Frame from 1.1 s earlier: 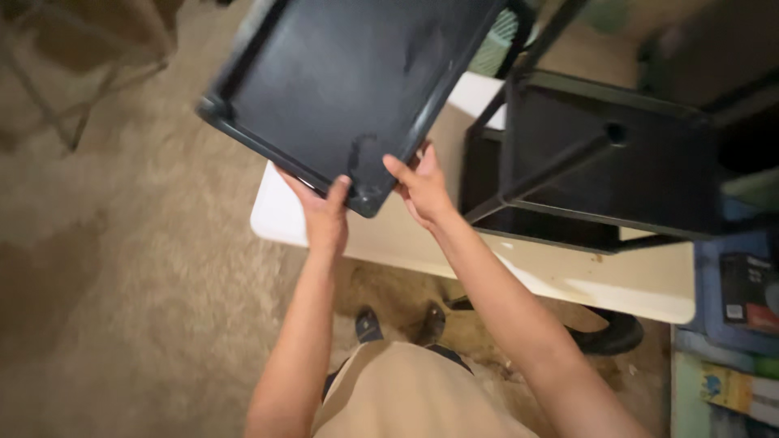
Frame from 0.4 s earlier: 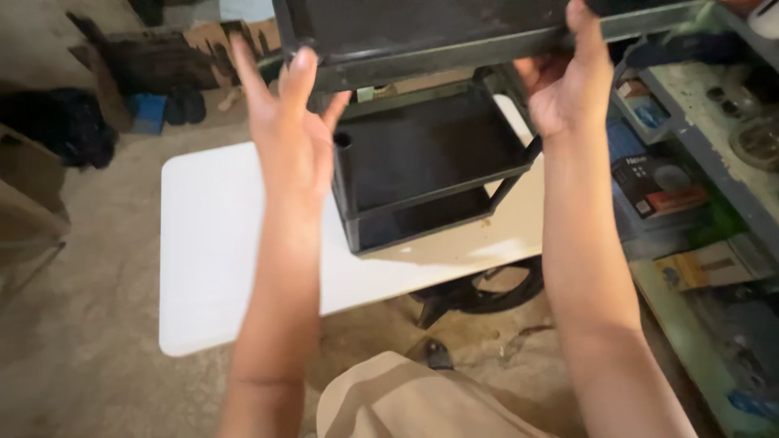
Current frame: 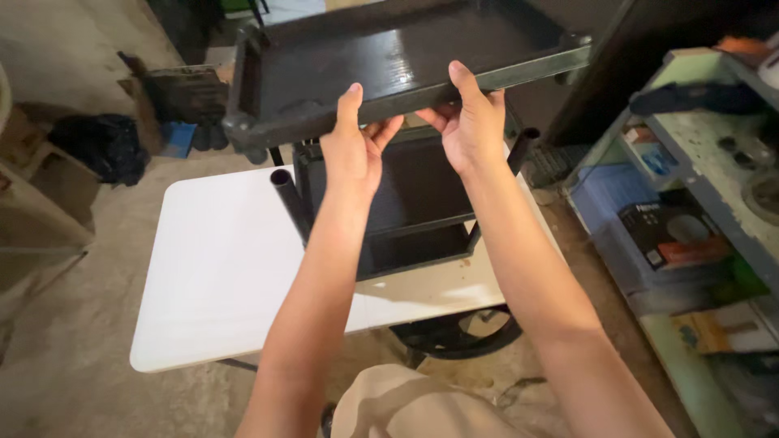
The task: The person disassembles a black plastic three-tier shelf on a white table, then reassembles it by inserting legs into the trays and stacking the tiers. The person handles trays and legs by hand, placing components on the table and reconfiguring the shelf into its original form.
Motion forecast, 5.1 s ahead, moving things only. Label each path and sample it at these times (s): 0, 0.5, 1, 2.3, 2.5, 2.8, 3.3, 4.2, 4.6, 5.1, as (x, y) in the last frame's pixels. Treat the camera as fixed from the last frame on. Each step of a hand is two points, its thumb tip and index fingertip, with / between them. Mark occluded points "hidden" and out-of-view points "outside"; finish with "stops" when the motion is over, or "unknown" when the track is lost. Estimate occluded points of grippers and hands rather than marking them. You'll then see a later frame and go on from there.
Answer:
black plastic shelf tray: (402, 67) (398, 32) (386, 22) (375, 37) (380, 42) (381, 61) (390, 85) (376, 80) (371, 84) (388, 81)
left hand: (354, 85)/(369, 85) (358, 32)/(375, 43) (343, 20)/(365, 36) (336, 42)/(356, 50) (337, 49)/(355, 59) (349, 91)/(363, 95) (362, 126)/(376, 132) (244, 183)/(252, 139) (250, 103)/(255, 95) (243, 168)/(263, 148)
right hand: (459, 64)/(466, 56) (548, 28)/(530, 23) (547, 5)/(504, 19) (527, 30)/(491, 40) (524, 35)/(489, 44) (513, 72)/(496, 72) (491, 118)/(489, 112) (408, 136)/(412, 106) (304, 93)/(311, 88) (548, 130)/(573, 117)

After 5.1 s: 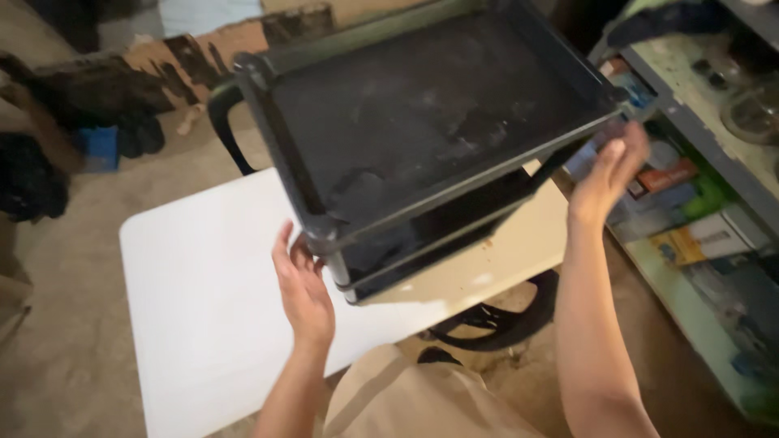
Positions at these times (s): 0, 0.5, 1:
black plastic shelf tray: (432, 116) (451, 109) (443, 122)
black two-tier shelf with legs: (426, 237) (450, 224) (457, 236)
left hand: (283, 263)/(288, 222) (293, 193)/(297, 178) (321, 234)/(254, 236)
right hand: (626, 142)/(637, 116) (603, 103)/(582, 111) (572, 139)/(586, 106)

